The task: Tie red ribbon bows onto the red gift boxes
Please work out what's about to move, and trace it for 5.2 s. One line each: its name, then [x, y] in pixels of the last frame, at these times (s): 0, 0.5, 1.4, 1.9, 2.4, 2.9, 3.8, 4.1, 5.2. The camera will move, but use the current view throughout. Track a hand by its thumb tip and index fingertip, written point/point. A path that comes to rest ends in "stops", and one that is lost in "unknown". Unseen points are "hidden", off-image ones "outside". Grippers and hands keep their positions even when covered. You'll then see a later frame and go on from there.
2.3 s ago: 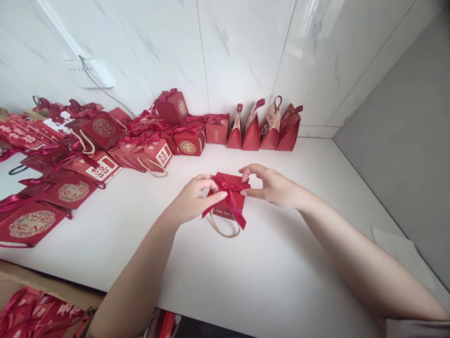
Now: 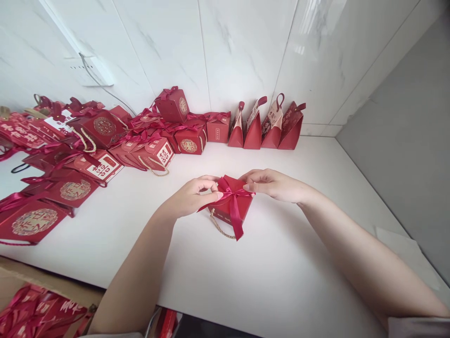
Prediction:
red gift box with ribbon bow and rope handles: [231, 198] [232, 199] [232, 200] [234, 203] [235, 180] [236, 178] [235, 176] [236, 176] [239, 167]
left hand: [224, 194]/[217, 206] [216, 197]/[199, 209] [224, 177]/[229, 171] [218, 230]/[233, 181] [228, 195]/[220, 163] [231, 194]/[220, 160] [232, 187]/[224, 155] [232, 189]/[224, 155] [225, 176]/[229, 165]
right hand: [243, 187]/[250, 198] [243, 175]/[248, 193] [244, 181]/[242, 193] [250, 163]/[246, 174] [255, 181]/[240, 159] [249, 182]/[243, 157] [253, 188]/[252, 154] [248, 193]/[251, 154] [251, 180]/[241, 164]

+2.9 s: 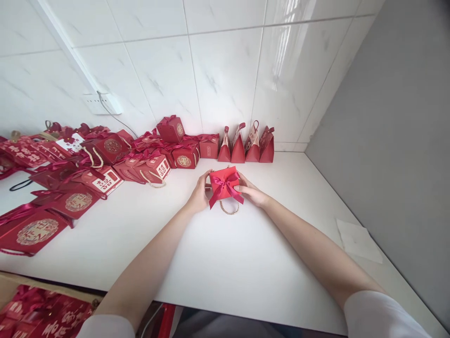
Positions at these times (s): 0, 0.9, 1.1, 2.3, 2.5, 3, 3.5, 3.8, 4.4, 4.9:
red gift box with ribbon bow and rope handles: [224, 185] [224, 184] [225, 184] [226, 176] [226, 177] [225, 175] [219, 171] [224, 175] [227, 173] [222, 171]
left hand: [221, 199]/[211, 171] [221, 193]/[215, 168] [221, 194]/[215, 167] [215, 183]/[219, 175] [215, 182]/[219, 177] [213, 177]/[217, 175] [216, 174]/[216, 169] [218, 176]/[218, 170] [212, 176]/[217, 170] [208, 172]/[209, 168]
right hand: [234, 187]/[230, 168] [239, 194]/[237, 165] [235, 198]/[235, 166] [235, 185]/[229, 174] [236, 185]/[229, 173] [232, 183]/[237, 167] [232, 181]/[235, 166] [236, 178]/[243, 162] [239, 176]/[240, 163] [232, 184]/[238, 162]

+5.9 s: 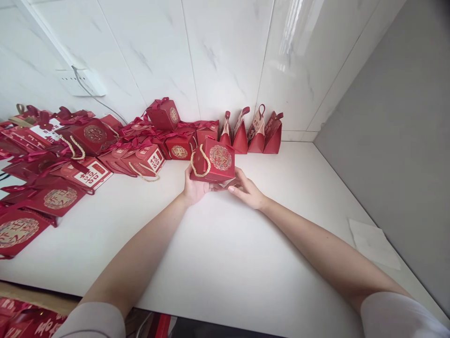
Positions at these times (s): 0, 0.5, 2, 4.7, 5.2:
red gift box with ribbon bow and rope handles: [214, 161] [221, 171] [230, 180] hidden outside
left hand: [190, 163]/[220, 171] [201, 161]/[227, 182] [207, 175]/[210, 180] unknown
right hand: [229, 189]/[227, 167] [237, 166]/[228, 178] [248, 165]/[244, 168] [252, 175]/[253, 169] [251, 177]/[251, 170]

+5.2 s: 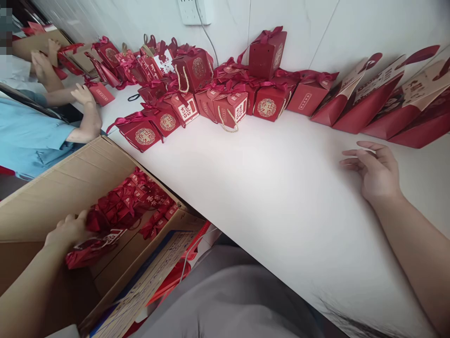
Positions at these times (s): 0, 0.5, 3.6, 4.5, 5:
red gift box with ribbon bow and rope handles: [95, 225] [138, 217] hidden hidden hidden
red gift box with ribbon bow and rope handles: [269, 100] [269, 100] [269, 100] [269, 93] [272, 90]
left hand: [103, 230]/[89, 211] [143, 216]/[128, 203] [148, 146]/[147, 152] [276, 93]/[270, 78] [281, 94]/[268, 78]

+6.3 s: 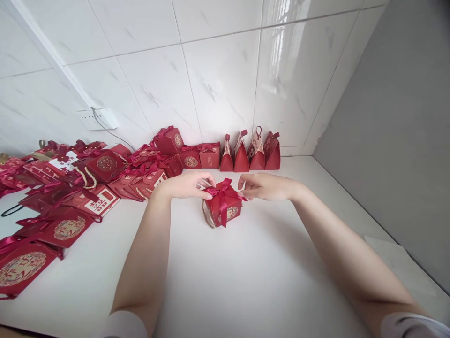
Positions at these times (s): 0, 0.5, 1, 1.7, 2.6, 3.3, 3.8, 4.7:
red gift box with ribbon bow and rope handles: [223, 204] [222, 205] [223, 213] [225, 212] [225, 212] [226, 212] [226, 212] [230, 213]
left hand: [215, 195]/[217, 188] [214, 194]/[213, 195] [208, 180]/[201, 194] [212, 217]/[207, 229] [208, 215]/[206, 225] [206, 210]/[201, 219] [222, 210]/[218, 204] [228, 207]/[229, 201]
right hand: [242, 194]/[244, 194] [230, 174]/[224, 176] [234, 197]/[232, 198] [238, 203]/[239, 197] [239, 201]/[243, 204] [238, 197]/[236, 198] [233, 197]/[234, 199] [231, 195]/[229, 201]

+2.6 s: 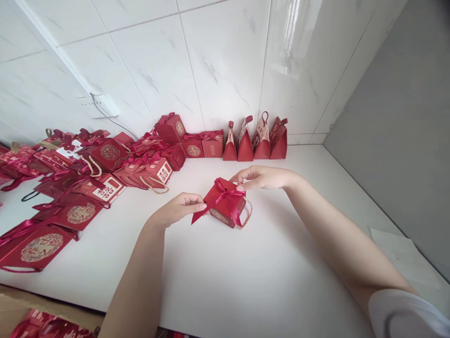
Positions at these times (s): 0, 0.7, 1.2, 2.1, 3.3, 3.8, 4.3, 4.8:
left hand: [208, 205]/[207, 213] [207, 199]/[202, 208] [222, 200]/[218, 194] [228, 197]/[230, 190] [218, 192]/[211, 191] [223, 215]/[208, 228] [217, 208]/[216, 217] [213, 209]/[208, 220]
right hand: [239, 191]/[244, 194] [239, 187]/[237, 188] [233, 187]/[235, 189] [231, 186]/[230, 190] [232, 183]/[224, 175] [234, 182]/[234, 187] [238, 180]/[245, 191] [233, 178]/[243, 190]

